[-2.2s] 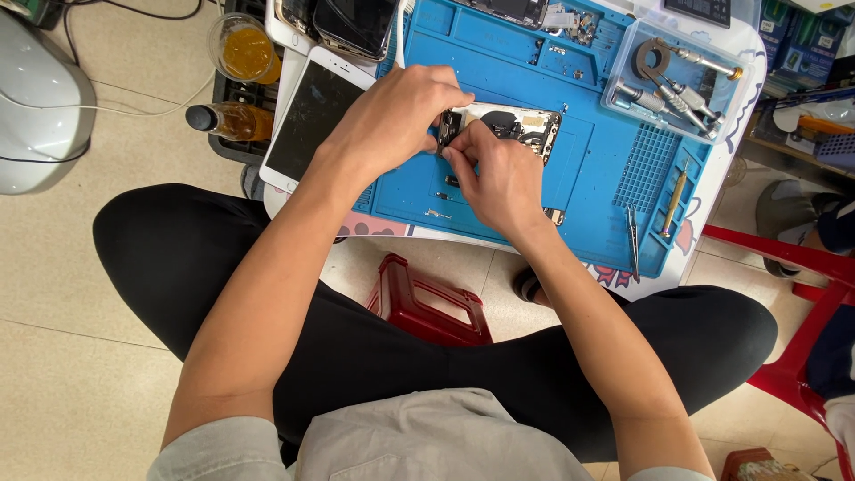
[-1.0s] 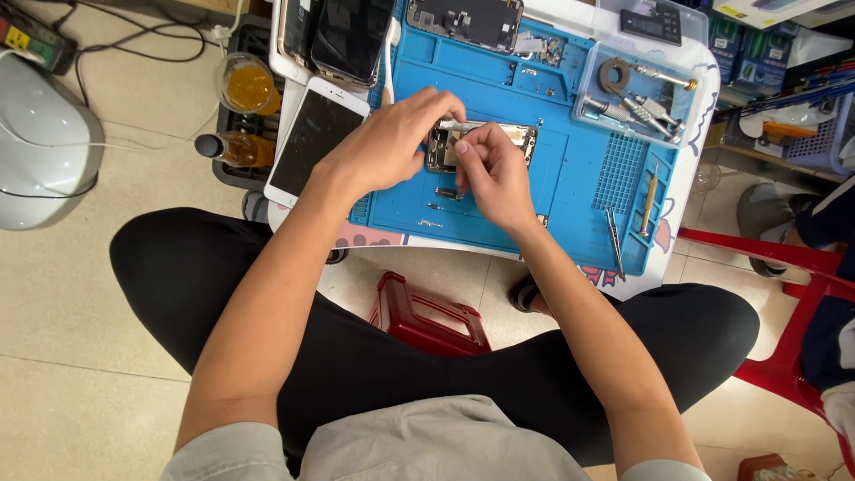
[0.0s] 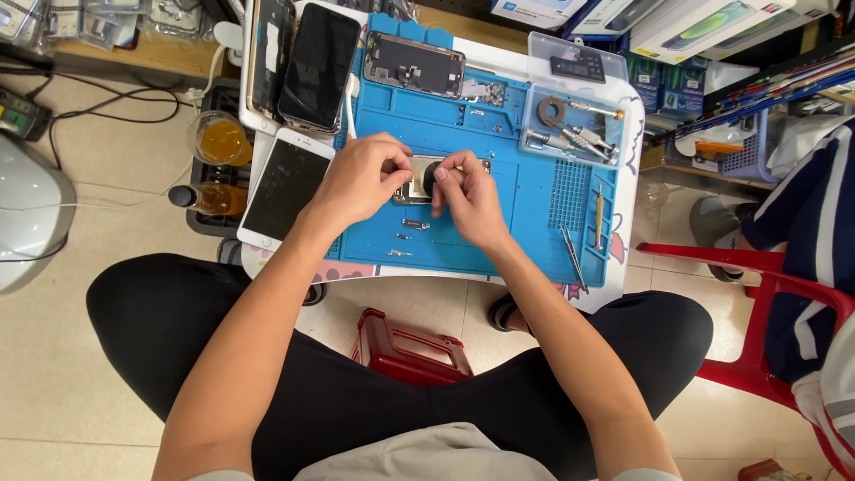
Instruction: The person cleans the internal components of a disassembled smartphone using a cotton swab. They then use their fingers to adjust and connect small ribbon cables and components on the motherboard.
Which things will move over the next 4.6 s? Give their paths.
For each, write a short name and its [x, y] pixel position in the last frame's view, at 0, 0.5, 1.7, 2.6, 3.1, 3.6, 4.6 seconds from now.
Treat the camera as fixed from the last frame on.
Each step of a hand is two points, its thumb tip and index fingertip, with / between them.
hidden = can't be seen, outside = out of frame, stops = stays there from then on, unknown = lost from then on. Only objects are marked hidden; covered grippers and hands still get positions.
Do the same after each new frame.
thin black pry tool: hidden hidden hidden [537, 175] [500, 203] [495, 203] hidden
left hand: [406, 176]/[407, 172] [412, 174]/[414, 170] [499, 319]/[498, 317] [458, 200]/[469, 156] stops
right hand: [441, 169]/[436, 171] [513, 145]/[496, 143] [491, 168]/[491, 171] [539, 183]/[547, 172] [505, 201]/[502, 204] [500, 201]/[494, 201] [496, 203]/[494, 206]

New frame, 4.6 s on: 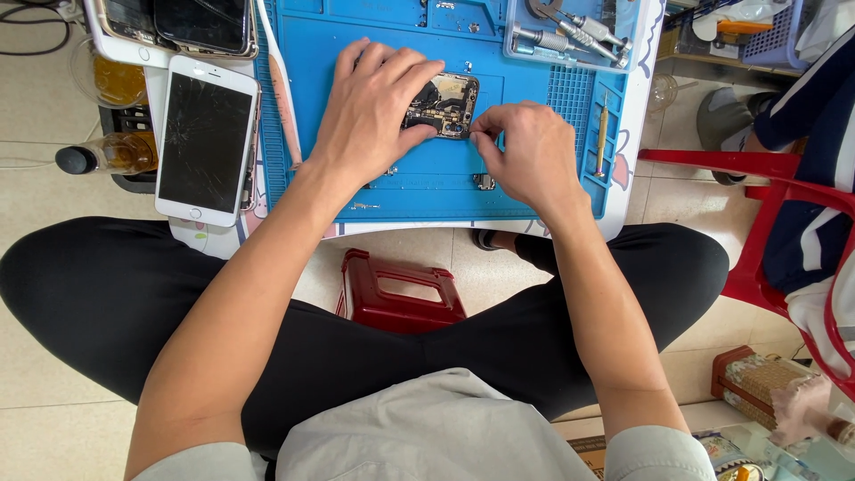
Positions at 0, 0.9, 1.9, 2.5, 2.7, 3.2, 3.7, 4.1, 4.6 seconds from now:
left hand: [434, 132]/[438, 64] [431, 136]/[438, 65] [431, 136]/[438, 68] [407, 130]/[429, 66] [407, 129]/[428, 65] [374, 126]/[399, 63] [360, 128]/[399, 61] [363, 131]/[398, 63] [335, 112]/[388, 72]
right hand: [479, 132]/[476, 134] [467, 136]/[460, 137] [459, 133]/[453, 134] [457, 133]/[452, 132] [451, 132]/[447, 132] [448, 132]/[442, 131] [435, 131]/[429, 132] [427, 131]/[422, 130] [417, 132]/[410, 130]

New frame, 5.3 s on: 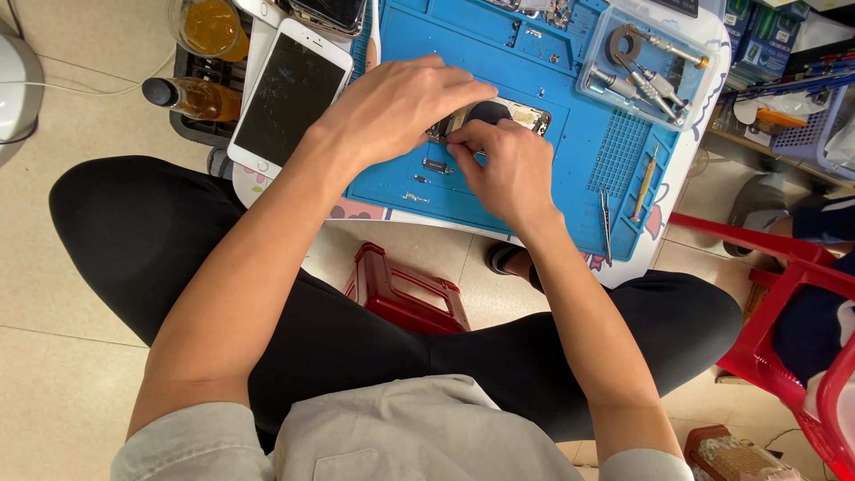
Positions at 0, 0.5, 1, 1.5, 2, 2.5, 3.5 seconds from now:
left hand: [411, 111]/[483, 93] [403, 102]/[478, 74] [407, 107]/[474, 74] [409, 109]/[475, 73] [408, 105]/[475, 72] [411, 117]/[475, 73] [399, 96]/[496, 48]
right hand: [460, 144]/[454, 145] [453, 145]/[448, 143] [449, 135]/[444, 134] [449, 133]/[444, 135] [447, 136]/[442, 138] [448, 135]/[444, 141] [490, 102]/[498, 94]

